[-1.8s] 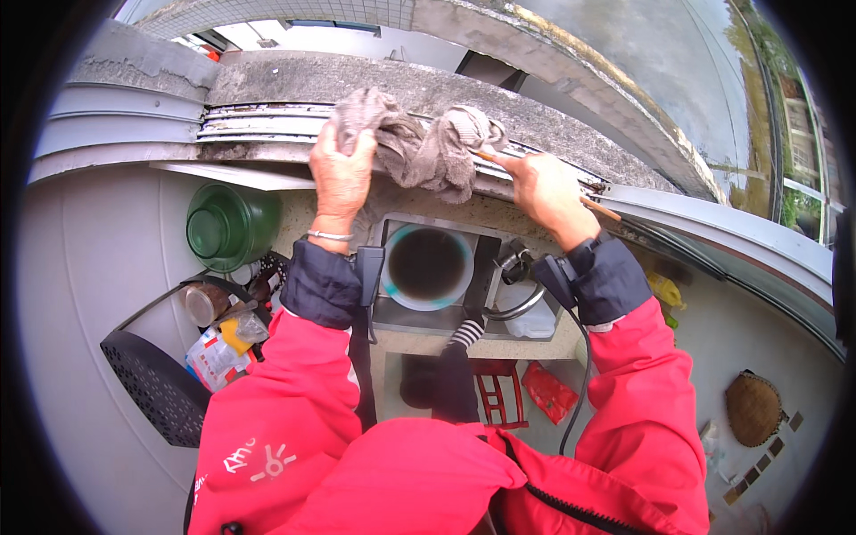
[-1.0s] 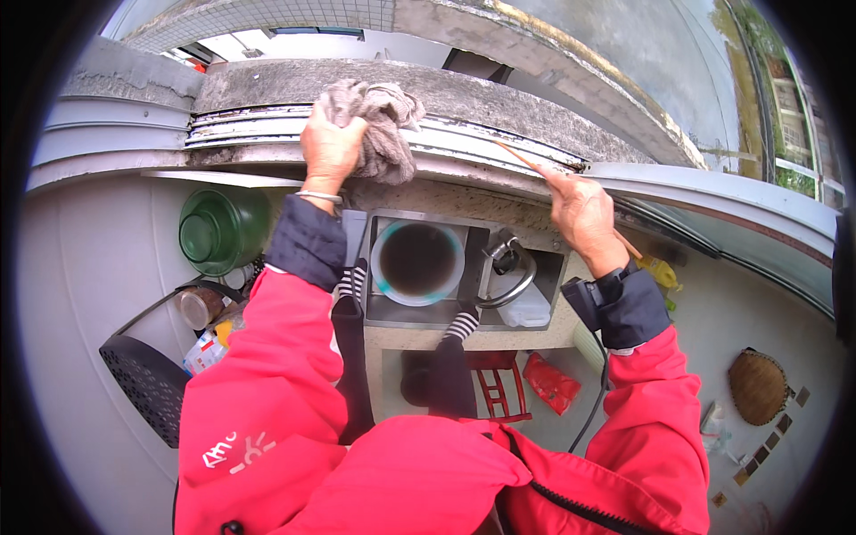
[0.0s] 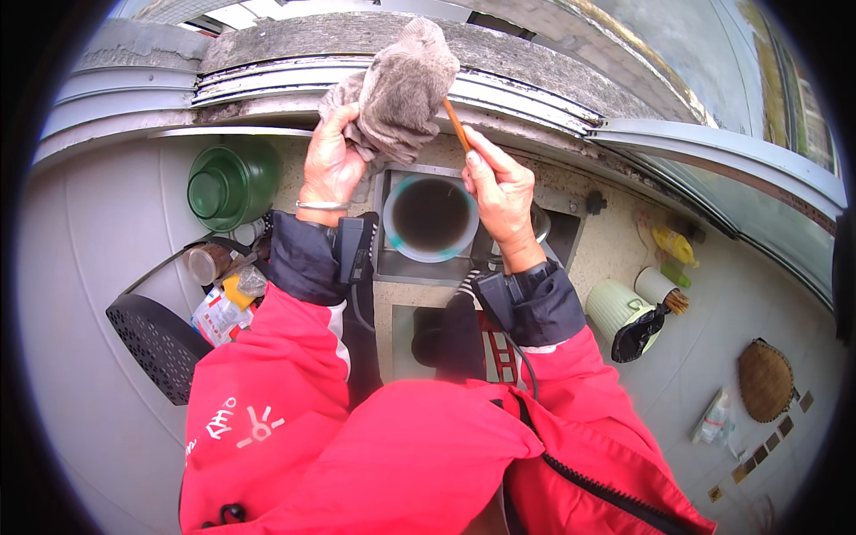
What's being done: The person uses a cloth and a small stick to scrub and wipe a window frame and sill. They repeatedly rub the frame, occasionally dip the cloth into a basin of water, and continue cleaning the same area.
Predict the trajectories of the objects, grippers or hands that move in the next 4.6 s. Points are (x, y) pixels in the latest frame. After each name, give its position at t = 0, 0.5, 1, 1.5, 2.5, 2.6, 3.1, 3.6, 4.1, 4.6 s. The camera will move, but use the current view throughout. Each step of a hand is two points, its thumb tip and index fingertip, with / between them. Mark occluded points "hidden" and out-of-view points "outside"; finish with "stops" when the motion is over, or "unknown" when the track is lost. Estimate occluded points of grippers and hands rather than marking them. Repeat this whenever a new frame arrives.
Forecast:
gray-brown cleaning cloth: (399, 94) (452, 87) (395, 81) (437, 140) (405, 97) (400, 102) (239, 104) (198, 126) stops
thin wooden stick: (469, 150) (574, 153) (532, 172) (543, 157) (563, 130) (555, 117) (334, 43) (274, 51) (270, 48) hidden
left hand: (353, 105)/(365, 90) (349, 79)/(376, 51) (329, 62)/(341, 49) (350, 121)/(386, 82) (397, 99)/(393, 62) (400, 109)/(395, 67) (247, 112)/(239, 91) (193, 145)/(191, 129) (194, 144)/(191, 127) (199, 138)/(197, 117)
right hand: (466, 156)/(464, 128) (566, 173)/(570, 136) (521, 169)/(509, 153) (524, 185)/(526, 165) (541, 118)/(524, 104) (478, 104)/(473, 95) (281, 80)/(289, 72) (235, 81)/(233, 76) (235, 71)/(233, 75) (241, 90)/(237, 82)

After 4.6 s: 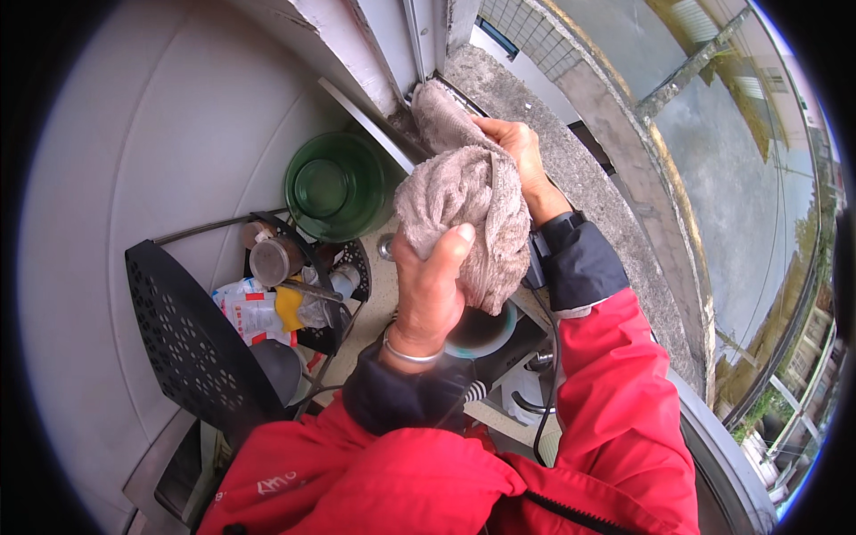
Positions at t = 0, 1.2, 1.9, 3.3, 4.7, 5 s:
gray-brown cleaning cloth: (468, 207) (455, 183) (460, 181) (460, 189) (461, 195) (457, 197)
thin wooden stick: hidden (555, 138) hidden hidden (541, 159) (543, 152)
left hand: (466, 226)/(461, 176) (455, 208)/(449, 161) (464, 212)/(457, 164) (464, 212)/(459, 167) (467, 226)/(462, 180) (465, 227)/(458, 180)
right hand: (466, 140)/(463, 120) (499, 112)/(479, 104) (481, 127)/(476, 111) (485, 111)/(482, 112) (472, 138)/(471, 116) (469, 134)/(465, 119)

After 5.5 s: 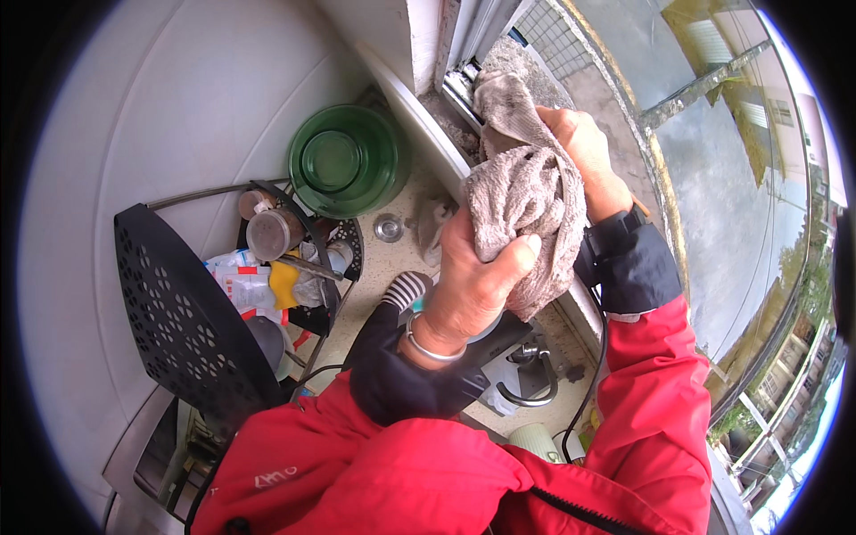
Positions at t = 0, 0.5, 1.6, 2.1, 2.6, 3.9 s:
gray-brown cleaning cloth: (526, 198) (519, 198) (629, 454) (563, 457) (532, 444) (523, 409)
thin wooden stick: (588, 163) hidden hidden hidden hidden (500, 417)
left hand: (530, 238)/(527, 188) (520, 232)/(522, 177) (597, 505)/(625, 489) (536, 493)/(552, 477) (510, 467)/(525, 446) (511, 411)/(526, 385)
right hand: (522, 132)/(524, 121) (529, 152)/(539, 147) (578, 393)/(586, 375) (515, 446)/(525, 429) (496, 433)/(511, 416) (498, 418)/(505, 408)

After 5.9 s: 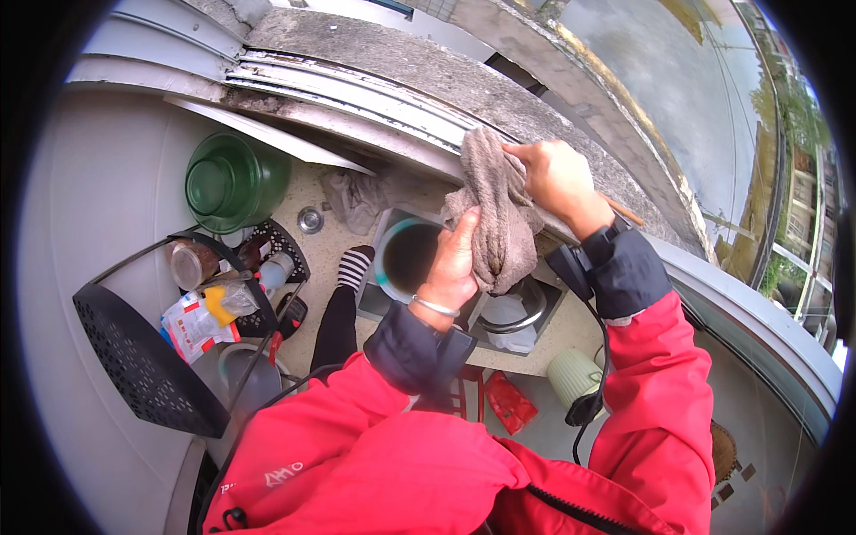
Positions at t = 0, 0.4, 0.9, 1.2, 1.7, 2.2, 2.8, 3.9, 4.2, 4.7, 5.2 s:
gray-brown cleaning cloth: (495, 214) (475, 195) (528, 240) (500, 257) (539, 284) (558, 274) (501, 239) (352, 115) (327, 112) (246, 85) (268, 96)
thin wooden stick: (572, 185) (539, 167) (593, 236) (553, 264) (589, 278) (646, 238) (585, 204) hidden hidden hidden hidden
left hand: (475, 209)/(497, 204) (458, 196)/(482, 185) (508, 240)/(518, 224) (470, 239)/(495, 232) (516, 264)/(542, 264) (536, 249)/(566, 254) (467, 226)/(508, 224) (344, 112)/(362, 97) (276, 116)/(312, 80) (195, 111)/(239, 68) (215, 122)/(257, 78)
right hand: (532, 170)/(512, 151) (494, 142)/(475, 129) (585, 233)/(579, 214) (554, 273)/(549, 250) (588, 284)/(591, 262) (612, 226)/(597, 214) (540, 190)/(519, 177) (372, 90)/(360, 88) (361, 97)/(364, 94) (288, 84)/(303, 77) (297, 80)/(320, 70)

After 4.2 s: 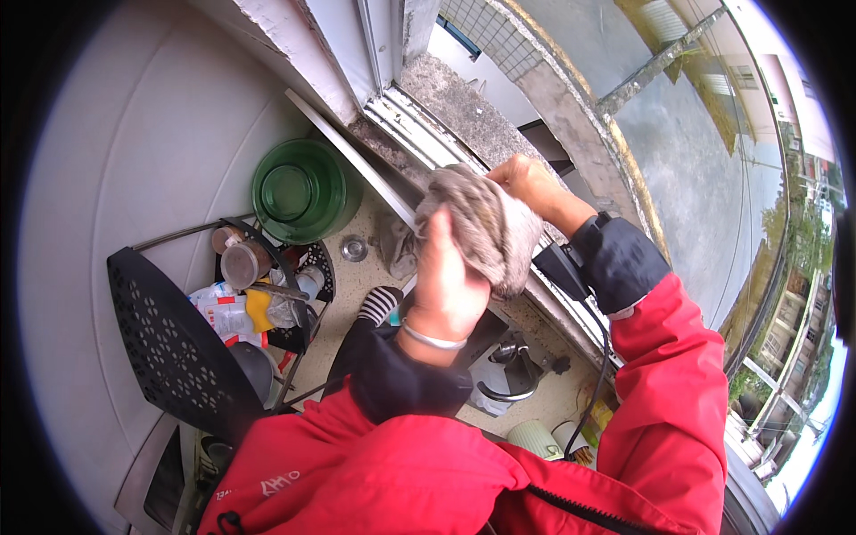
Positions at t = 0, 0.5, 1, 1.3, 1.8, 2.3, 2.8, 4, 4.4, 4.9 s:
gray-brown cleaning cloth: (481, 225) (416, 154) (441, 185) (411, 162) (417, 163) (411, 162) (485, 240) (484, 357) (469, 345) (490, 356)
thin wooden stick: hidden hidden hidden hidden (489, 131) (491, 123) hidden (479, 388) (477, 391) (511, 406)
left hand: (436, 203)/(473, 181) (353, 148)/(405, 123) (378, 178)/(425, 149) (351, 165)/(392, 136) (355, 166)/(398, 136) (354, 167)/(398, 138) (451, 254)/(482, 234) (483, 373)/(487, 356) (469, 362)/(469, 340) (481, 364)/(484, 342)
right hand: (482, 194)/(481, 188) (415, 140)/(425, 135) (437, 152)/(456, 148) (398, 129)/(424, 132) (408, 130)/(428, 126) (407, 129)/(426, 125) (500, 177)/(496, 156) (478, 395)/(477, 380) (474, 391)/(475, 378) (510, 408)/(514, 395)

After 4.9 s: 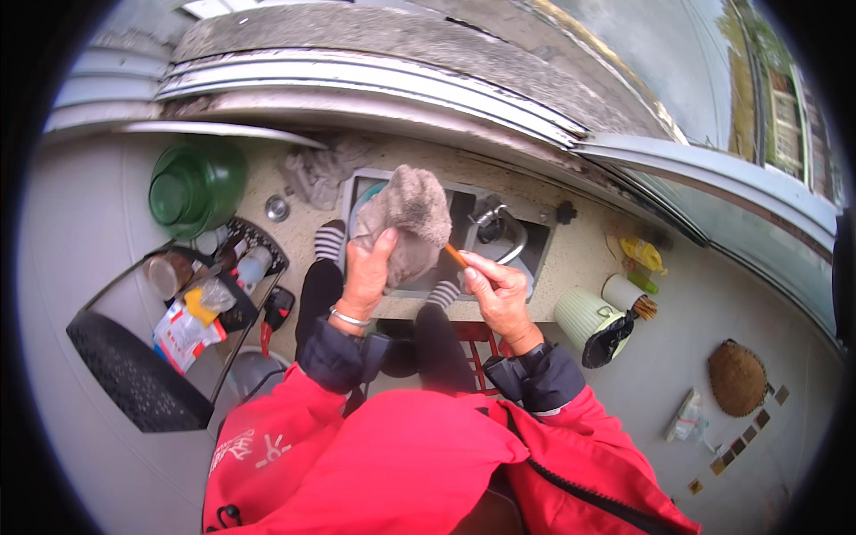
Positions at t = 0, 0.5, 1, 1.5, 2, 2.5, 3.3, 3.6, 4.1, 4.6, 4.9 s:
gray-brown cleaning cloth: (405, 218) (470, 226) (488, 156) (414, 143) (365, 143) (383, 167) (518, 191) (490, 183) (477, 187) (433, 178) (343, 150)
thin wooden stick: (467, 266) (540, 240) (598, 185) (515, 118) (510, 135) (495, 191) (606, 149) (575, 148) (573, 131) (534, 118) (405, 74)
left hand: (393, 231)/(393, 207) (421, 228)/(442, 205) (476, 115)/(498, 125) (391, 136)/(409, 125) (304, 127)/(348, 109) (300, 157)/(367, 126) (496, 168)/(524, 172) (462, 165)/(496, 166) (449, 167)/(487, 166) (400, 167)/(441, 159) (314, 158)/(354, 142)
right hand: (468, 270)/(463, 251) (540, 246)/(544, 223) (575, 158)/(567, 146) (468, 100)/(449, 90) (486, 120)/(475, 106) (494, 192)/(486, 170) (554, 128)/(540, 121) (520, 124)/(504, 116) (523, 129)/(505, 116) (471, 124)/(453, 102) (354, 88)/(334, 80)

